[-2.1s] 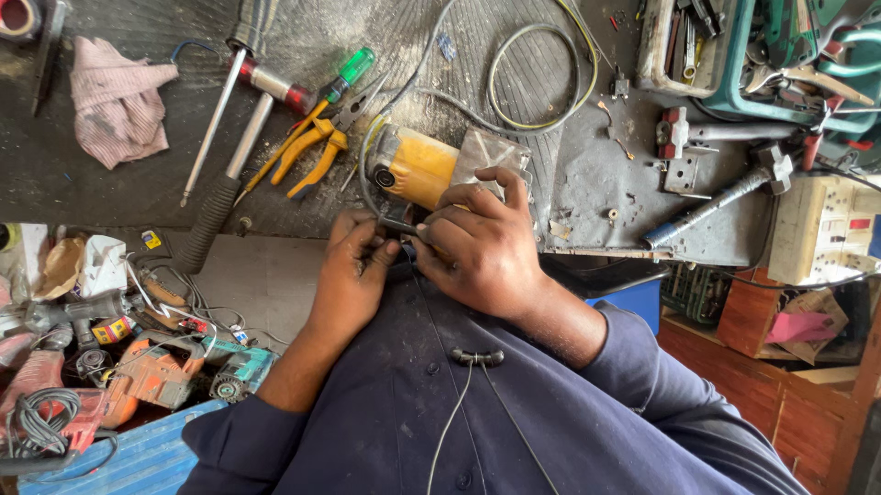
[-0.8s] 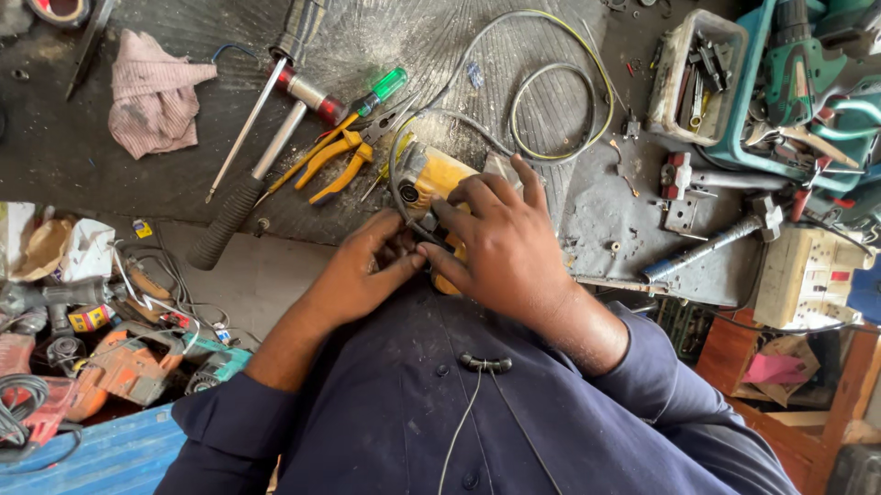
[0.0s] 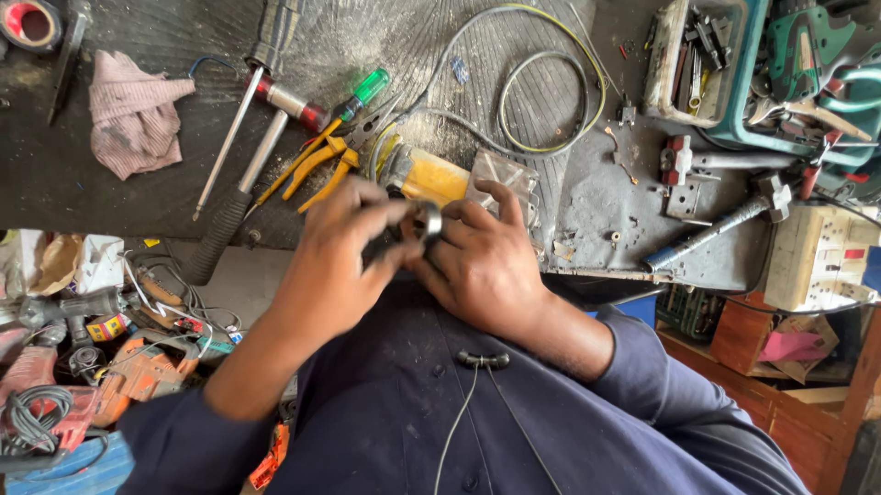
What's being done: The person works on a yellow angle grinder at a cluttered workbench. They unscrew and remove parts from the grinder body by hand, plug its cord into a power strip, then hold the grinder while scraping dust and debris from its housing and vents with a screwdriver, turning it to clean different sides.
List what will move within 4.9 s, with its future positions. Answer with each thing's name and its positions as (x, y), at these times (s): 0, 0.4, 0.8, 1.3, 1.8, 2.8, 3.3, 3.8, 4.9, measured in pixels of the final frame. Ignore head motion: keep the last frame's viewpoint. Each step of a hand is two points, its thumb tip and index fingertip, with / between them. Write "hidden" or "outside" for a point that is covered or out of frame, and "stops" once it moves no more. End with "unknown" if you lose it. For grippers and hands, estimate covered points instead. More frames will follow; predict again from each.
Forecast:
black electrical tape roll: (423, 221) (419, 211) (388, 255) (404, 225) (395, 221) (406, 209) (379, 265) (423, 228) (389, 253)
left hand: (411, 253)/(403, 216) (408, 240)/(422, 206) (387, 255)/(389, 244) (404, 243)/(406, 226) (398, 231)/(407, 212) (396, 235)/(388, 219) (388, 301)/(378, 276) (416, 273)/(413, 234) (406, 250)/(404, 241)
right hand: (412, 262)/(428, 248) (415, 244)/(434, 256) (415, 262)/(426, 243) (404, 249)/(434, 229) (402, 245)/(412, 236) (411, 255)/(422, 235) (412, 257)/(422, 238) (423, 265)/(426, 241) (416, 255)/(425, 238)

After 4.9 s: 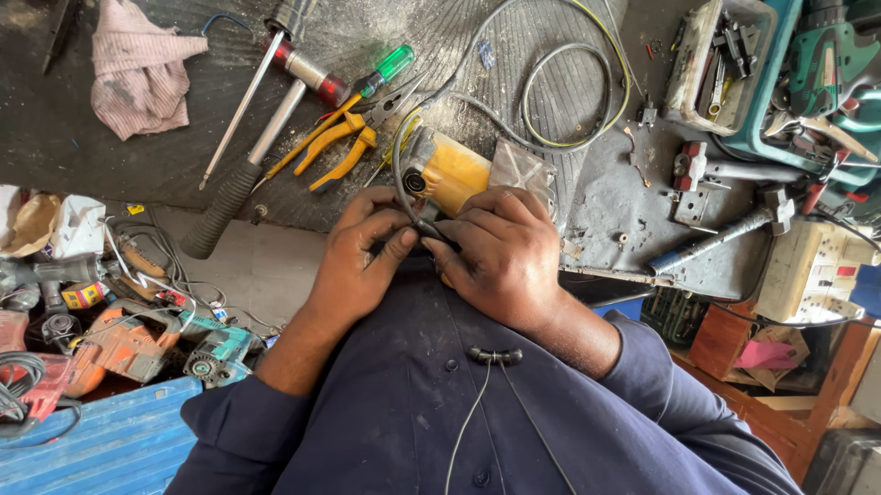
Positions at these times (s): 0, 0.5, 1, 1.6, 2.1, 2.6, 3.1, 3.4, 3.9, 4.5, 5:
black electrical tape roll: (399, 239) (393, 254) (394, 234) (418, 249) (443, 206) (427, 213) (406, 256) (408, 263) (433, 279) (457, 212) (427, 211)
left hand: (417, 237)/(414, 228) (399, 298)/(394, 261) (409, 253)/(407, 200) (414, 210)/(402, 229) (421, 238)/(426, 195) (438, 235)/(436, 192) (410, 255)/(408, 234) (419, 282)/(399, 271) (432, 305)/(431, 279) (397, 237)/(415, 221) (425, 234)/(428, 192)
right hand: (430, 243)/(441, 226) (427, 253)/(442, 233) (427, 254)/(418, 238) (446, 243)/(448, 234) (460, 203)/(482, 192) (441, 267)/(454, 232) (439, 254)/(441, 233) (435, 255)/(443, 235) (442, 276)/(427, 245) (479, 210)/(493, 171) (456, 248)/(448, 222)

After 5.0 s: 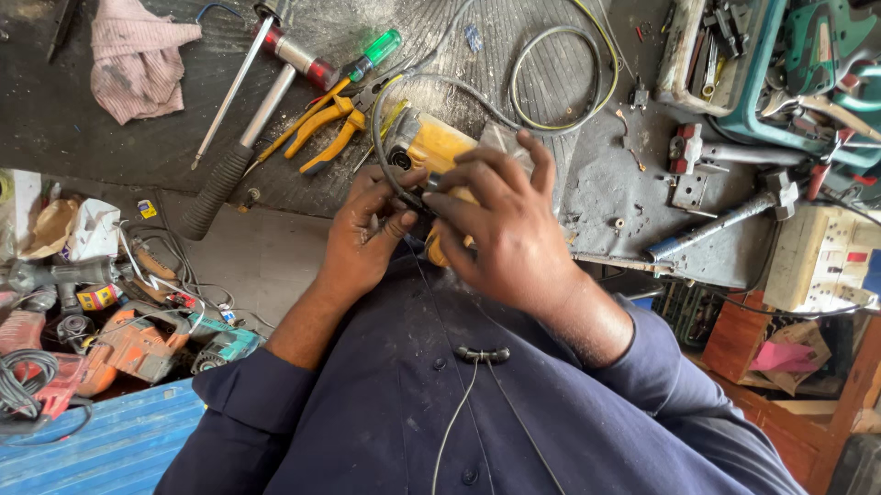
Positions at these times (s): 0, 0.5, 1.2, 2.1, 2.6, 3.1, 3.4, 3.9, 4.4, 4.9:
black electrical tape roll: (417, 193) (392, 231) (419, 254) (442, 191) (429, 203) (404, 234) (413, 238) (433, 259) (449, 227) (444, 209)
left hand: (415, 216)/(417, 174) (416, 236)/(412, 213) (413, 249)/(416, 241) (429, 221)/(431, 184) (442, 219)/(444, 202) (418, 231)/(423, 219) (412, 244)/(411, 235) (404, 278)/(429, 252) (417, 225)/(413, 207) (414, 221)/(431, 205)
right hand: (444, 227)/(435, 199) (443, 243)/(434, 212) (428, 262)/(412, 212) (453, 185)/(476, 115) (480, 250)/(483, 232) (453, 266)/(424, 254) (456, 268)/(421, 257) (450, 257)/(431, 229) (479, 222)/(458, 193) (461, 201)/(464, 127)

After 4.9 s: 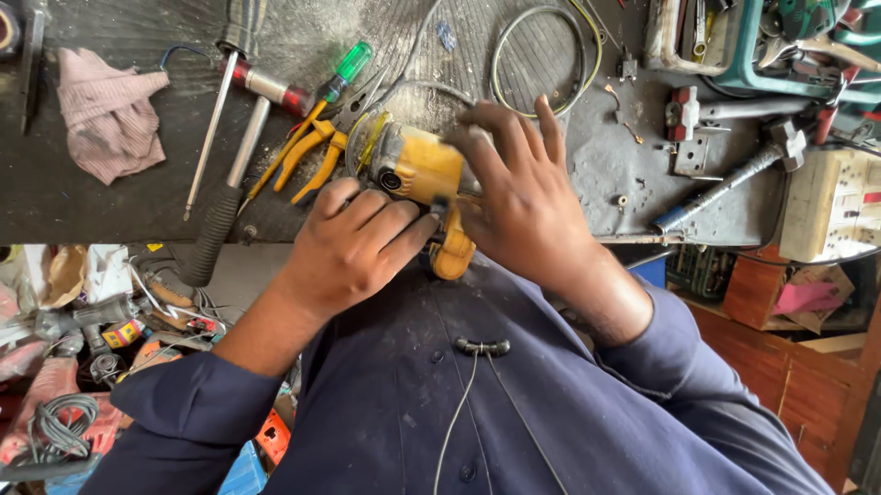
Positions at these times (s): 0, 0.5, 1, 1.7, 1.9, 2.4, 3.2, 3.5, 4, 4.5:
black electrical tape roll: (442, 220) (414, 233) (417, 236) (441, 232) (442, 211) (435, 216) (402, 243) (414, 271) (415, 255) (422, 259)
left hand: (414, 236)/(428, 218) (408, 238)/(416, 216) (393, 232)/(406, 224) (402, 230)/(416, 213) (401, 225)/(413, 212) (420, 241)/(423, 209) (423, 250)/(411, 217) (430, 282)/(423, 250) (417, 256)/(423, 255) (417, 233)/(418, 257)
right hand: (458, 208)/(450, 137) (441, 269)/(420, 250) (447, 272)/(412, 253) (465, 215)/(457, 208) (467, 202)/(458, 182) (460, 206)/(444, 187) (437, 243)/(433, 225) (433, 238)/(435, 228) (444, 240)/(434, 226) (444, 240)/(439, 224)

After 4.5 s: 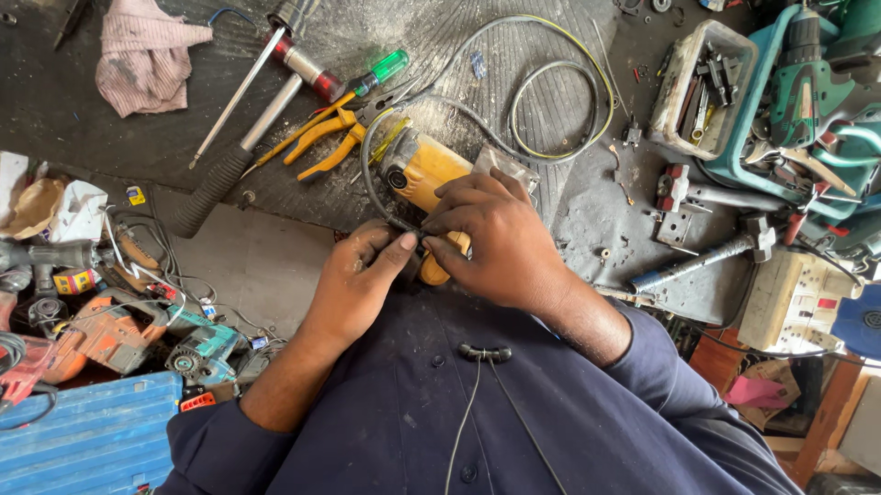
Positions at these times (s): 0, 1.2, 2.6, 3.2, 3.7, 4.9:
black electrical tape roll: (407, 264) (411, 251) (432, 200) (392, 253) (422, 235) (393, 260)
left hand: (409, 238)/(403, 262) (412, 253)/(421, 253) (415, 232)/(421, 196) (387, 268)/(386, 262) (410, 262)/(409, 233) (393, 271)/(388, 240)
right hand: (434, 248)/(432, 232) (404, 233)/(388, 204) (430, 232)/(443, 228) (424, 257)/(433, 242) (424, 263)/(428, 239) (420, 254)/(430, 240)

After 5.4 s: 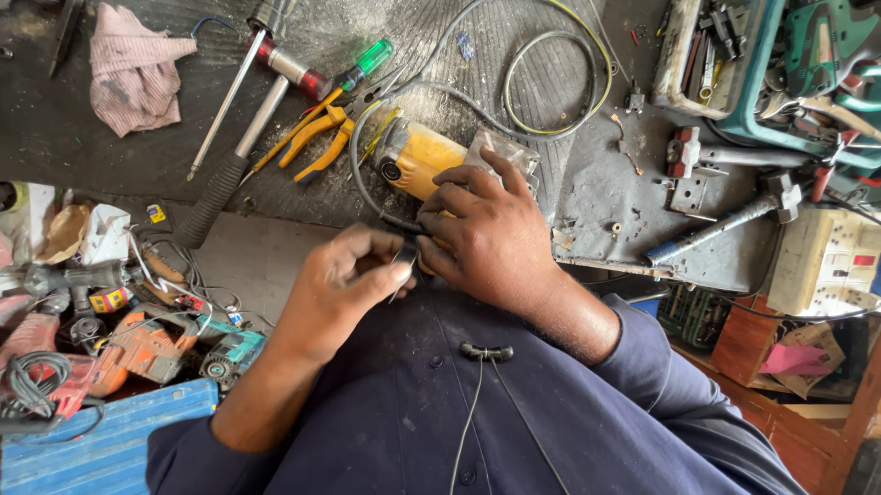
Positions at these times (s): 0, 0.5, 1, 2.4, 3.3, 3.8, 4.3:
yellow power tool with grey cord: (432, 165) (431, 166) (435, 161) (435, 164) (436, 162) (448, 161) (472, 184)
black electrical tape roll: (403, 261) (368, 238) (398, 225) (419, 238) hidden hidden (292, 293)
left hand: (400, 267)/(408, 255) (361, 219)/(369, 208) (417, 237)/(414, 198) (408, 213)/(414, 236) (252, 332)/(279, 283) (299, 271)/(288, 267) (153, 236)/(153, 250)
right hand: (424, 244)/(430, 227) (418, 222)/(434, 225) (415, 242)/(433, 216) (424, 235)/(425, 216) (440, 221)/(425, 199) (459, 262)/(436, 248) (478, 296)/(489, 272)

